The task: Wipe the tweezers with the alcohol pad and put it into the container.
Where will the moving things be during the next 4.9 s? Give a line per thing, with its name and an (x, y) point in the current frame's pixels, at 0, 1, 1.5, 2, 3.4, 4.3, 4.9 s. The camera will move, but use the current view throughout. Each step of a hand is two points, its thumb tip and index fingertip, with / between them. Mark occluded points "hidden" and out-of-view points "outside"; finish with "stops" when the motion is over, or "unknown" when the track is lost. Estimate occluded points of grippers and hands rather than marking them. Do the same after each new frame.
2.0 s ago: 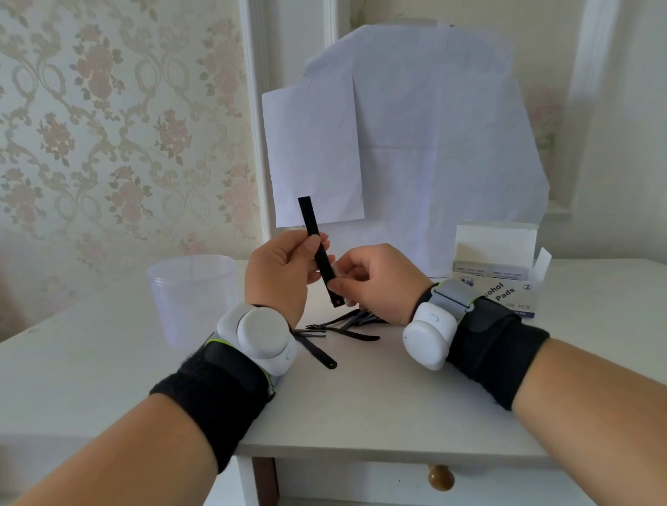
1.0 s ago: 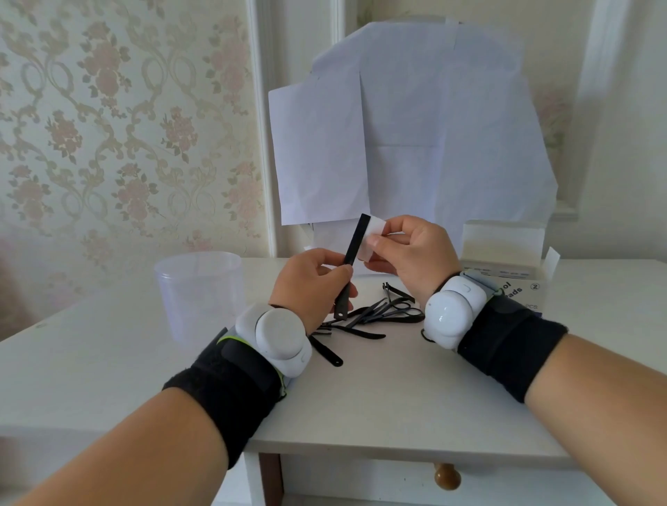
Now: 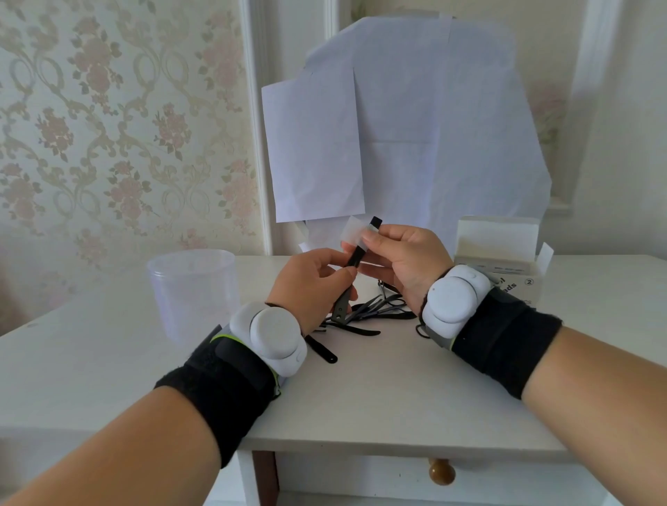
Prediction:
black nail clipper: (353, 265) (379, 268) (380, 258) (369, 253) (362, 252) stops
white alcohol pad: (357, 233) (390, 217) (396, 208) (382, 206) (356, 244) (356, 248) (363, 233)
left hand: (351, 266)/(360, 265) (371, 277)/(369, 296) (374, 281)/(370, 305) (370, 280)/(365, 306) (362, 275)/(360, 300) (361, 276)/(351, 299) (359, 274)/(350, 299)
right hand: (364, 234)/(355, 240) (398, 216)/(390, 218) (404, 201)/(394, 209) (392, 207)/(378, 213) (364, 236)/(354, 245) (363, 236)/(353, 252) (377, 233)/(356, 234)

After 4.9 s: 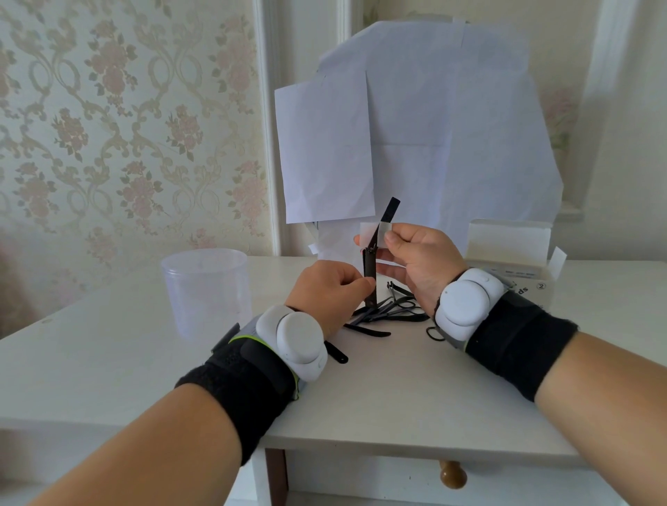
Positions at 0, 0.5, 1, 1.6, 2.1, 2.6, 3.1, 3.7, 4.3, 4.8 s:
black nail clipper: (370, 254) (373, 254) (375, 255) (378, 257) (358, 240) (362, 236) (368, 238) (369, 232) (364, 233) (350, 243)
white alcohol pad: (374, 235) (375, 240) (391, 220) (407, 214) (373, 237) (366, 240) (362, 249) (364, 244) (358, 254) (350, 261)
left hand: (370, 276)/(361, 300) (373, 275)/(365, 299) (373, 277)/(363, 301) (373, 279)/(363, 302) (363, 263)/(357, 292) (363, 263)/(359, 290) (368, 270)/(369, 292) (365, 262)/(350, 281) (346, 234)/(341, 218) (345, 243)/(349, 233)
right hand: (388, 235)/(367, 235) (373, 238)/(372, 246) (390, 220)/(385, 230) (412, 205)/(404, 218) (374, 233)/(365, 245) (370, 236)/(358, 250) (361, 246)/(359, 255) (362, 237)/(357, 244) (360, 248)/(353, 250) (347, 254)/(347, 263)

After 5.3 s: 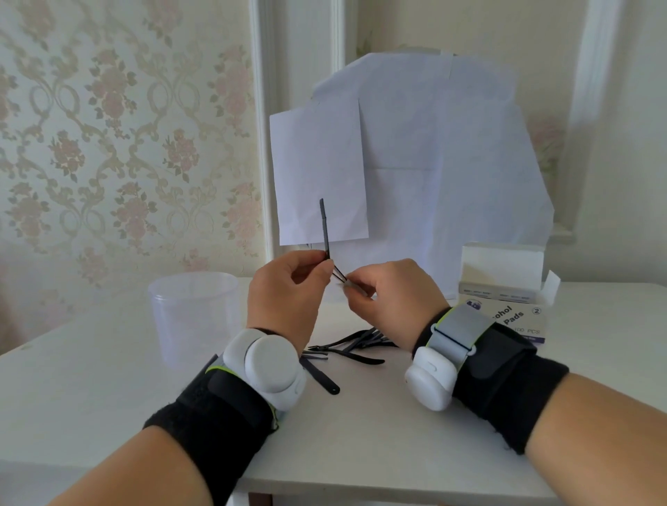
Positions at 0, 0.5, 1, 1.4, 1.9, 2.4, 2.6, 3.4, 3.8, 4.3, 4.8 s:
black nail clipper: (330, 261) (337, 268) (320, 264) (318, 266) (319, 270) (314, 265) (316, 268) (349, 266) (349, 262) (342, 257) (352, 269)
white alcohol pad: (347, 286) (342, 273) (342, 283) (343, 290) (340, 301) (344, 307) (350, 302) (368, 269) (360, 267) (356, 264) (368, 268)
left hand: (329, 259)/(331, 252) (337, 268)/(337, 260) (320, 256)/(321, 258) (316, 257)/(318, 256) (314, 261)/(320, 255) (310, 257)/(316, 251) (304, 244)/(311, 246) (328, 261)/(333, 266) (312, 260)/(327, 273) (310, 263)/(330, 273) (348, 282)/(362, 292)
right hand: (348, 281)/(364, 297) (341, 274)/(346, 288) (344, 271)/(346, 280) (340, 283)/(340, 294) (336, 293)/(339, 306) (340, 304)/(340, 309) (344, 296)/(351, 308) (361, 265)/(364, 273) (357, 260)/(360, 271) (363, 255)/(358, 278) (367, 254)/(351, 275)

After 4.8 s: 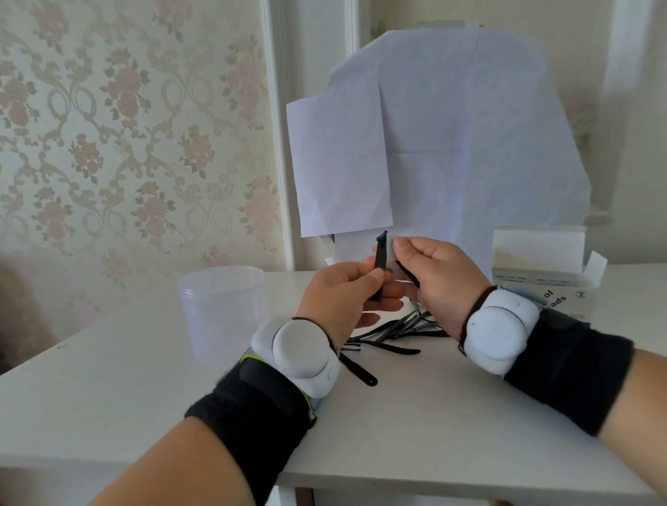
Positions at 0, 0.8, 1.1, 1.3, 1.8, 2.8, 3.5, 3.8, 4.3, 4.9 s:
black nail clipper: (381, 258) (367, 250) (371, 250) (382, 249) (358, 261) (370, 256) (344, 209) (346, 213) (354, 246) (342, 242)
white alcohol pad: (397, 256) (388, 256) (385, 254) (387, 254) (381, 255) (400, 280) (370, 243) hidden hidden hidden
clear plastic container: (225, 314) (225, 314) (225, 314) (225, 314) (225, 314) hidden (278, 279) (313, 272) (323, 268) (322, 273)
clear plastic lid: (221, 280) (221, 280) (221, 280) (221, 280) (221, 280) hidden (273, 254) (304, 240) (313, 235) (315, 232)
left hand: (378, 271)/(393, 280) (338, 262)/(346, 272) (346, 259)/(347, 269) (383, 260)/(375, 253) (350, 240)/(360, 253) (283, 264)/(244, 228) (302, 259)/(280, 255) (315, 245)/(305, 239) (305, 235)/(308, 231) (305, 232)/(313, 233)
right hand: (396, 242)/(379, 264) (395, 248)/(398, 279) (392, 245)/(404, 270) (397, 247)/(401, 276) (388, 246)/(374, 258) (373, 276)/(379, 287) (344, 232)/(347, 247) (339, 230)/(334, 248) (371, 259)/(364, 220) (302, 272)/(333, 248)

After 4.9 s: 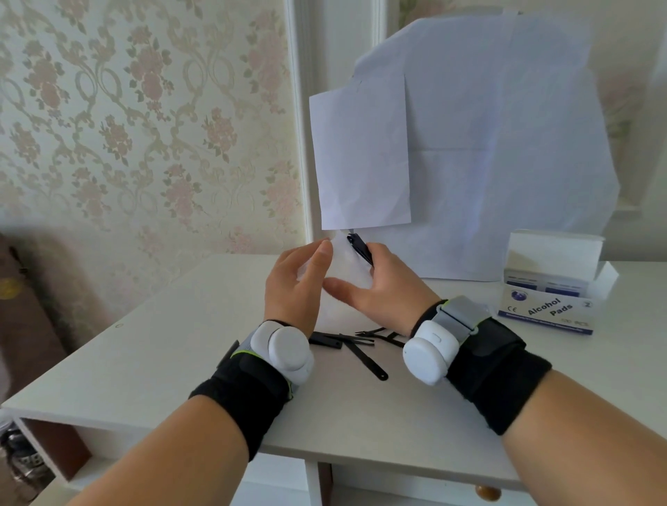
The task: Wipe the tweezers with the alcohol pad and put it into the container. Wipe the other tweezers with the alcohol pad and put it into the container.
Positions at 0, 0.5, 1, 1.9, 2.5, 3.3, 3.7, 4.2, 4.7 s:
black nail clipper: (361, 249) (364, 260) (375, 238) (357, 308) stops
white alcohol pad: hidden hidden hidden hidden (393, 254) (397, 286) (379, 301) hidden hidden
clear plastic lid: (336, 242) (319, 235) (330, 243) hidden hidden (274, 308) stops
black tweezers: (349, 338) (349, 338) (349, 338) (349, 338) (349, 338) (353, 326) (353, 309) (350, 286) (348, 264)
black nail file: (366, 360) (366, 360) (366, 360) (366, 360) (366, 360) (370, 341) (366, 352) stops
left hand: (327, 242)/(334, 237) (305, 233)/(318, 227) (318, 234)/(324, 228) (309, 296)/(295, 284) (326, 297)/(329, 304) (349, 322)/(344, 324) (350, 310)/(347, 313) (353, 284)/(342, 269) (353, 268)/(356, 277)
right hand: (323, 277)/(352, 248) (320, 304)/(360, 270) (383, 232)/(377, 254) (376, 242)/(376, 261) (369, 243)/(382, 254) (373, 285)/(374, 293) (355, 311)/(354, 310) (368, 288)/(366, 288) (367, 284)/(365, 285)

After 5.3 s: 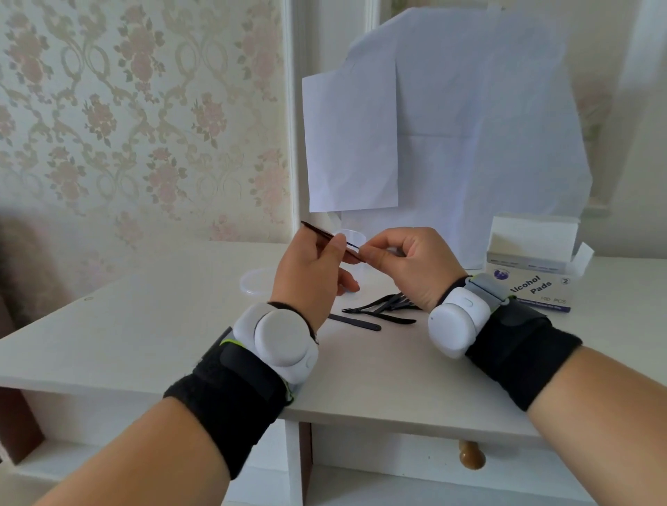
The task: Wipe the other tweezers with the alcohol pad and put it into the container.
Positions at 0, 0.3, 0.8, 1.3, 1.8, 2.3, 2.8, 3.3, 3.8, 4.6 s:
white alcohol pad: hidden (401, 248) (380, 243) (369, 251) (363, 250) (352, 263) (347, 268) (355, 275) (362, 271) (348, 268)
black tweezers: (332, 239) (339, 241) (352, 248) (354, 248) (338, 234) (336, 236) (335, 233) (339, 240) (345, 254) (349, 258)
left hand: (335, 235)/(343, 243) (342, 238)/(344, 250) (356, 245)/(356, 252) (359, 245)/(357, 252) (339, 231)/(339, 240) (338, 231)/(337, 241) (340, 231)/(338, 242) (336, 230)/(338, 241) (333, 229)/(339, 241) (346, 234)/(351, 236)
right hand: (361, 245)/(359, 253) (393, 232)/(375, 227) (379, 228)/(378, 237) (370, 238)/(368, 241) (365, 243)/(372, 244) (361, 246)/(354, 251) (351, 261)/(345, 264) (362, 263)/(357, 272) (359, 258)/(358, 274) (350, 257)/(351, 265)

